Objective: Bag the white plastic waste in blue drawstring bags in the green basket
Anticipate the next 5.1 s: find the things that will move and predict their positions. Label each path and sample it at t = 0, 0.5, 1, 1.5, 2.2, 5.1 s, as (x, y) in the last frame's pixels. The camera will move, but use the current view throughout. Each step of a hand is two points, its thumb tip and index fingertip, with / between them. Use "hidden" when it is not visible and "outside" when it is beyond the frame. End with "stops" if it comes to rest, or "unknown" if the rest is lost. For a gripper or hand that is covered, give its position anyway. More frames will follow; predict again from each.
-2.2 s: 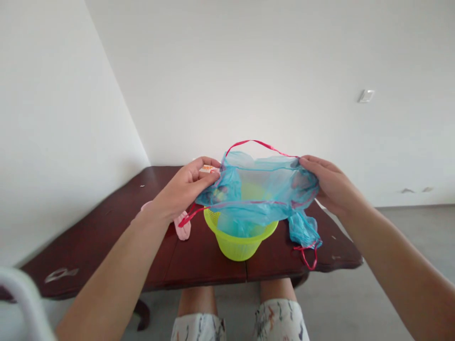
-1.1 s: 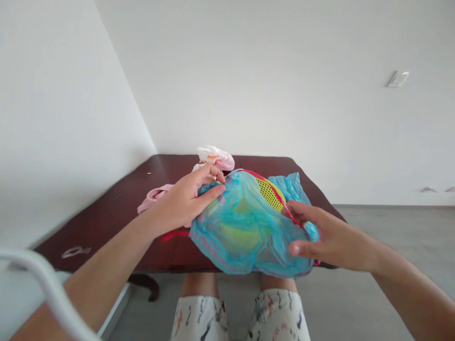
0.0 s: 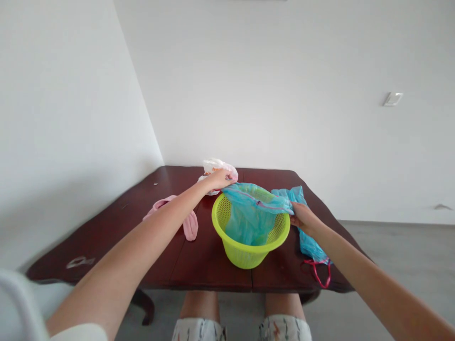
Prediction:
blue drawstring bag: (252, 210) (252, 210) (248, 210) (246, 221) (245, 221) (240, 225)
left hand: (239, 183)/(233, 185) (204, 198)/(209, 190) (216, 197)/(218, 200) (208, 245)/(198, 239) (205, 237)/(210, 240) (240, 197)/(233, 197)
right hand: (280, 199)/(288, 209) (290, 226)/(289, 207) (286, 221)/(282, 224) (290, 258)/(282, 258) (277, 257)/(270, 258) (254, 215)/(254, 213)

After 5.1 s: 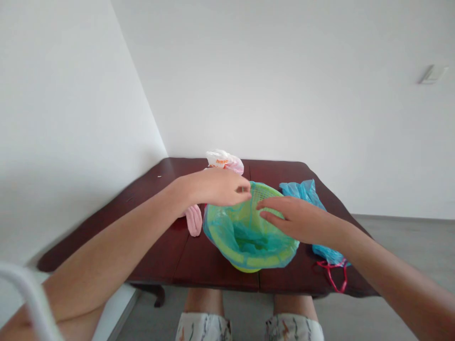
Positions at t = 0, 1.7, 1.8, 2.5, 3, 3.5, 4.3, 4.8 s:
blue drawstring bag: (249, 237) (286, 246) (286, 246) (286, 246) (286, 246) (286, 246) (249, 225) (252, 217)
white plastic bag with orange print: (219, 161) (215, 148) (221, 145) (258, 207) (258, 234) (258, 227) (260, 214) (260, 214)
left hand: (246, 194)/(239, 194) (210, 145)/(203, 139) (214, 141)/(207, 133) (246, 202)/(246, 191) (245, 226)/(254, 222) unknown
right hand: (264, 215)/(263, 213) (302, 245)/(304, 235) (302, 244)/(304, 235) (302, 244)/(303, 234) (302, 245)/(303, 234) (302, 244)/(303, 234) (286, 229)/(279, 233) (301, 230)/(294, 236)

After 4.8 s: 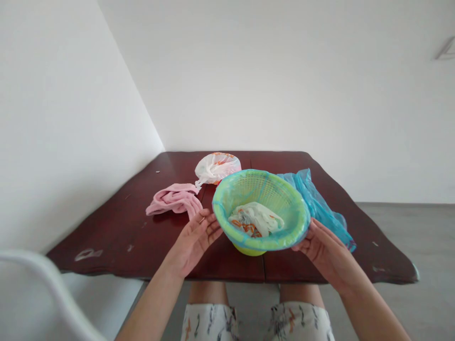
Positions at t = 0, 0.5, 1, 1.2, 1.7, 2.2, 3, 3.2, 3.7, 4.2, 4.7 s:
blue drawstring bag: (260, 214) (263, 215) (266, 209) (267, 209) (271, 206) (275, 210) (281, 216) (267, 208) stops
left hand: (209, 221)/(209, 216) (216, 222)/(216, 220) (211, 218)/(219, 215) (217, 227)/(221, 221) (226, 228)/(238, 217) (246, 232)/(255, 232) (241, 204)/(243, 200) (217, 174)/(217, 177) (235, 173)/(233, 179) (236, 174)/(228, 174) (240, 176)/(232, 176)
right hand: (309, 223)/(301, 228) (301, 245)/(293, 241) (300, 238)/(294, 235) (301, 233)/(297, 236) (307, 223)/(320, 242) (300, 224)/(290, 211) (314, 218)/(305, 206) (311, 198)/(310, 195) (299, 186)/(298, 194) (303, 182)/(304, 189) (303, 180)/(308, 189)

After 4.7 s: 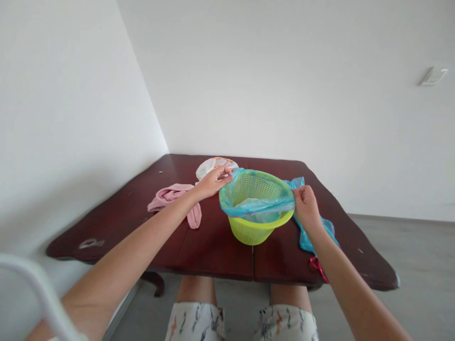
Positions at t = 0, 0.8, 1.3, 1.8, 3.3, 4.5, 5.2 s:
left hand: (236, 179)/(229, 179) (237, 170)/(233, 175) (243, 174)/(238, 176) (248, 176)/(243, 176) (225, 180)/(223, 174) (207, 174)/(204, 180) (196, 161)/(195, 164)
right hand: (292, 186)/(297, 194) (294, 186)/(292, 189) (287, 185)/(287, 182) (284, 184)/(280, 179) (292, 192)/(293, 197) (321, 192)/(323, 197) (336, 204)/(334, 185)

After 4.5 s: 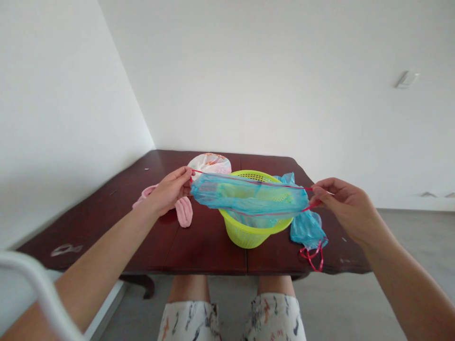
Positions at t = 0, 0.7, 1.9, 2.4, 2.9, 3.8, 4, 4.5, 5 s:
blue drawstring bag: (250, 197) (253, 192) (259, 200) (261, 204) (266, 223) (255, 215) (254, 216) (252, 214) (247, 205)
left hand: (198, 170)/(194, 177) (186, 156)/(184, 159) (235, 173)/(236, 167) (179, 174)/(193, 150) (292, 214)/(276, 165) (248, 149)/(251, 191) (246, 149)/(250, 196) (239, 146)/(255, 170) (233, 146)/(241, 168)
right hand: (312, 187)/(313, 191) (325, 197)/(324, 179) (289, 182)/(285, 181) (301, 176)/(293, 179) (254, 153)/(259, 152) (257, 165)/(258, 164) (256, 166)/(263, 171) (263, 168)/(266, 179) (259, 186)/(255, 182)

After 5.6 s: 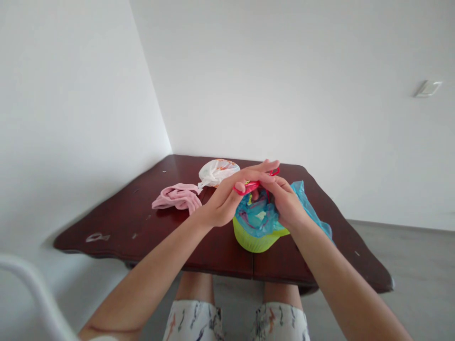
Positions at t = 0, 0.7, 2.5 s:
blue drawstring bag: (257, 214) (267, 207) (255, 209)
left hand: (248, 182)/(273, 188) (231, 182)/(234, 200) (231, 235)/(238, 207)
right hand: (258, 174)/(257, 194) (305, 171)/(296, 188) (252, 205)/(252, 197)

